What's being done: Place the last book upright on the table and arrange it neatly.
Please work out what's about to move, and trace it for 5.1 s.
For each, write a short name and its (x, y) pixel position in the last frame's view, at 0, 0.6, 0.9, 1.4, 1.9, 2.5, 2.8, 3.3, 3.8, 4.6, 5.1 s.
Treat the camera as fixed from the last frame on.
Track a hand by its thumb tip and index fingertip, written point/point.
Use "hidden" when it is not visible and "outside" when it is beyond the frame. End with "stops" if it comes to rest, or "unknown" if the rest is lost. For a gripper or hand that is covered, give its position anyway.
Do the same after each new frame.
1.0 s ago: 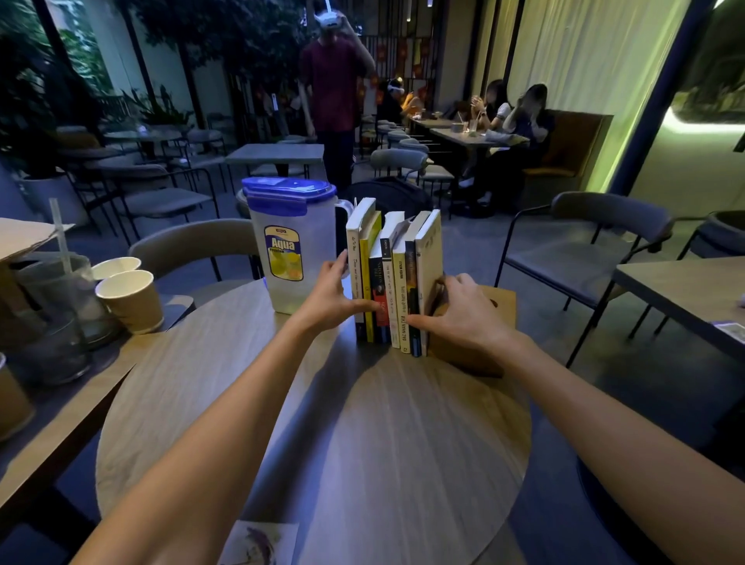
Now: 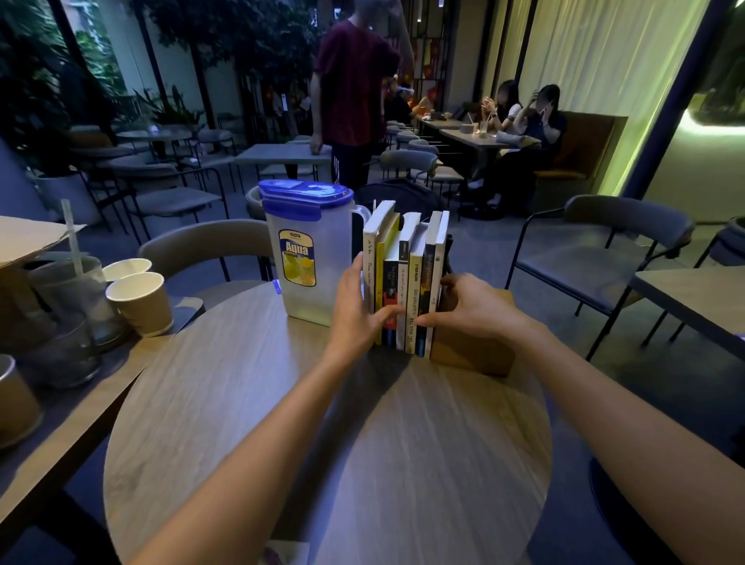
left hand: (402, 306)/(367, 256) (431, 309)/(356, 258) (425, 310)/(357, 253) (425, 308)/(366, 253) (420, 311)/(365, 253) (400, 315)/(359, 253) (389, 311)/(373, 256) (385, 310)/(370, 253) (376, 303)/(370, 275) (398, 308)/(358, 267) (436, 307)/(356, 246)
right hand: (415, 320)/(432, 285) (450, 274)/(441, 255) (451, 256)/(435, 246) (448, 221)/(427, 244) (448, 235)/(430, 252) (452, 284)/(457, 289) (444, 297)/(446, 294) (415, 316)/(429, 292) (411, 310)/(431, 282) (459, 273)/(452, 255) (438, 270)/(439, 246)

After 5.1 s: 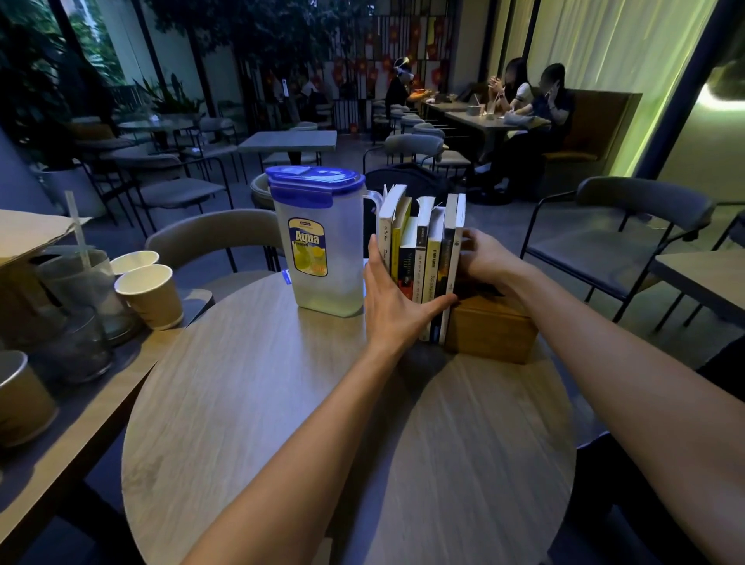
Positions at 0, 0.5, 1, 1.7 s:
left hand: (454, 295)/(370, 233) (449, 295)/(371, 235) (441, 302)/(369, 232) (394, 292)/(373, 246)
right hand: (454, 257)/(455, 232) (456, 263)/(452, 237) (464, 278)/(464, 274) (463, 287)/(458, 276)

